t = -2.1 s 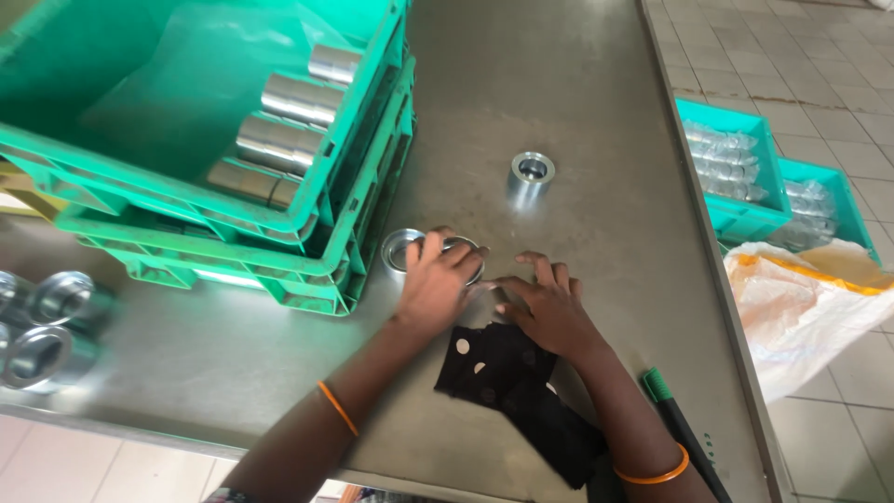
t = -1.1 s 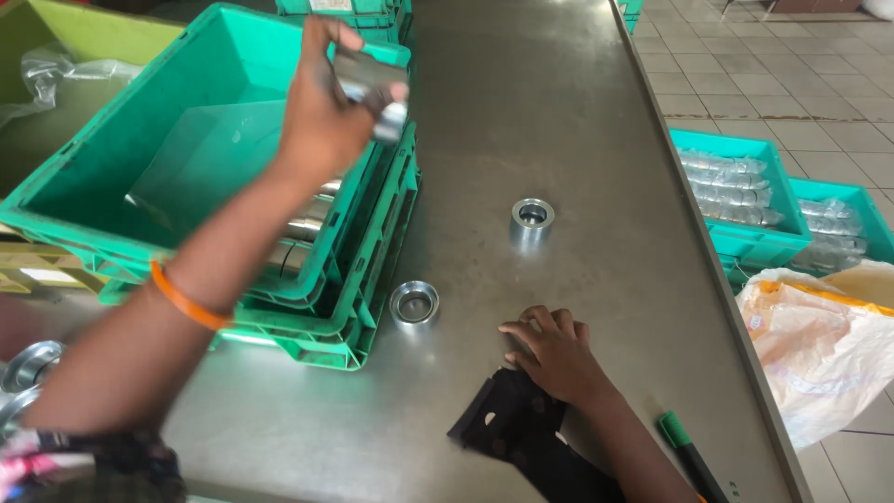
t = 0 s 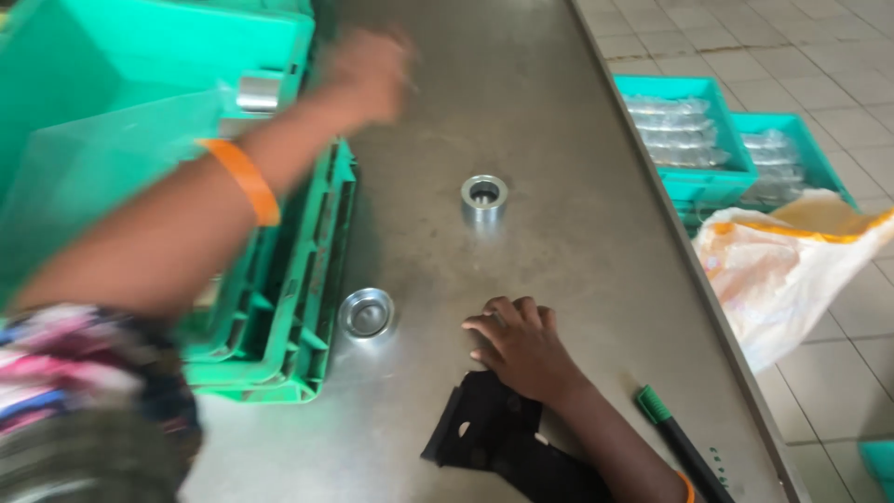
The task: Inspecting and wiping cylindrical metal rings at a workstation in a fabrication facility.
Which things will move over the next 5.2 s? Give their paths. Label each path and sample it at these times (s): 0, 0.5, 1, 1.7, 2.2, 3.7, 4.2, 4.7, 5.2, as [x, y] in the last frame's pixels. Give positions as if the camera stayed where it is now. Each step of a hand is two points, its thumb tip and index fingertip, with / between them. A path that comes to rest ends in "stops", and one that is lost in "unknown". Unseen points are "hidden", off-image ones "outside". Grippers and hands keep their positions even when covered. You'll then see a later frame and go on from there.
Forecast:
shiny metal ring: [483, 198] [478, 202] [465, 321] [442, 340] [440, 333] [350, 327] [394, 324] [376, 323] [440, 379]
plain black cloth: [552, 472] [552, 472] [552, 472] [552, 472] [552, 472] [552, 472] [552, 472] [552, 472] [530, 461]
black cloth with white dots: [475, 423] [475, 423] [475, 423] [475, 423] [475, 423] [493, 433] [441, 443] stops
left hand: [401, 92]/[402, 69] [475, 227]/[475, 208] [471, 361]/[469, 335] [458, 389]/[451, 356] [458, 378]/[450, 348] [398, 328]/[392, 325] [425, 326]/[424, 316] [410, 319]/[413, 312] [473, 399]/[472, 378]
right hand: [474, 356]/[469, 325] [468, 353]/[460, 323] [489, 302]/[476, 291] [457, 330]/[445, 295] [453, 336]/[435, 313] [487, 425]/[489, 407] [468, 354]/[448, 328] [434, 384]/[414, 328] [513, 439]/[514, 412]

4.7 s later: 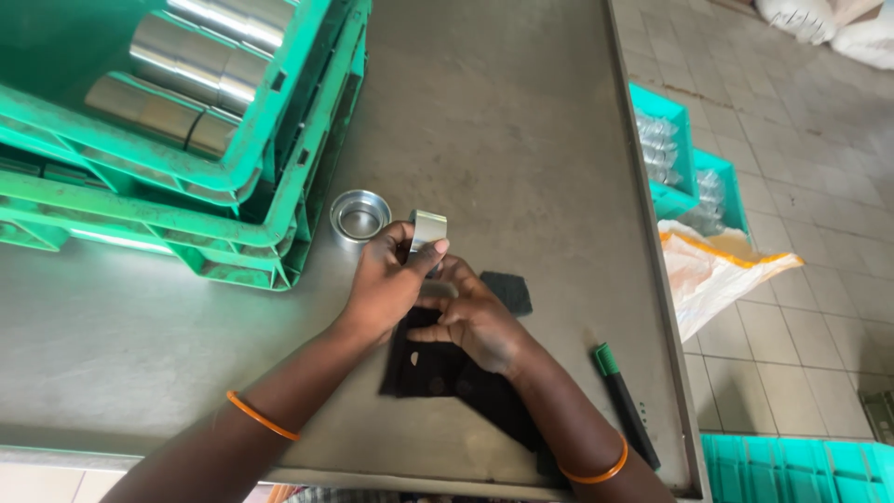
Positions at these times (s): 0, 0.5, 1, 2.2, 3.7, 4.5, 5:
shiny metal ring: [427, 233] [477, 303] [469, 307] [464, 278] [469, 239] [494, 270] [490, 272]
plain black cloth: [503, 407] [506, 405] [574, 308] [487, 251] [513, 404] stops
left hand: [443, 243]/[439, 239] [488, 333]/[483, 316] [477, 351]/[478, 315] [472, 304]/[477, 270] [478, 287]/[475, 264] [498, 314]/[499, 287] [492, 314]/[495, 292]
right hand: [444, 313]/[428, 258] [502, 380]/[506, 357] [591, 295]/[599, 292] [504, 285]/[484, 268] [510, 297]/[478, 318] [491, 279]/[485, 236] [483, 281]/[477, 244]

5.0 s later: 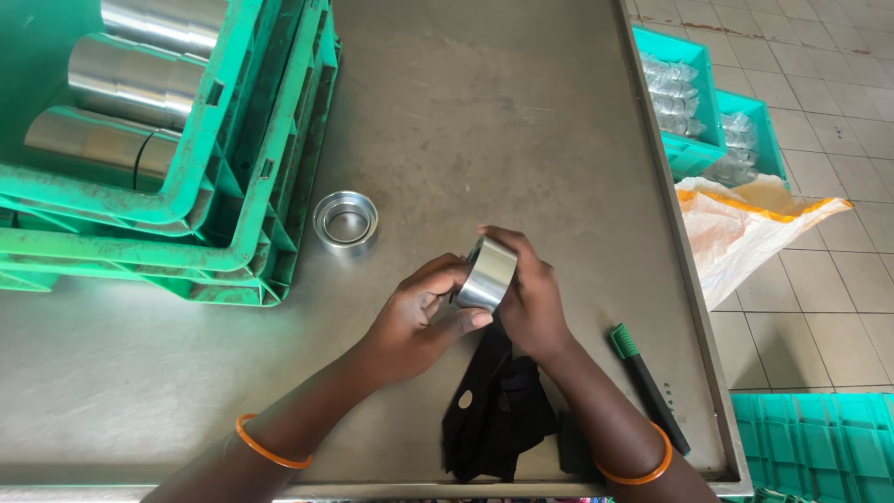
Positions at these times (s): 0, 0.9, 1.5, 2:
shiny metal ring: [485, 274] [449, 256] [457, 262] [421, 253]
left hand: [487, 321]/[490, 297] [402, 225]/[436, 239] [416, 233]/[450, 252] [361, 209]/[444, 209]
right hand: [481, 283]/[470, 244] [481, 255]/[464, 216] [443, 289]/[456, 247] [451, 300]/[439, 273]

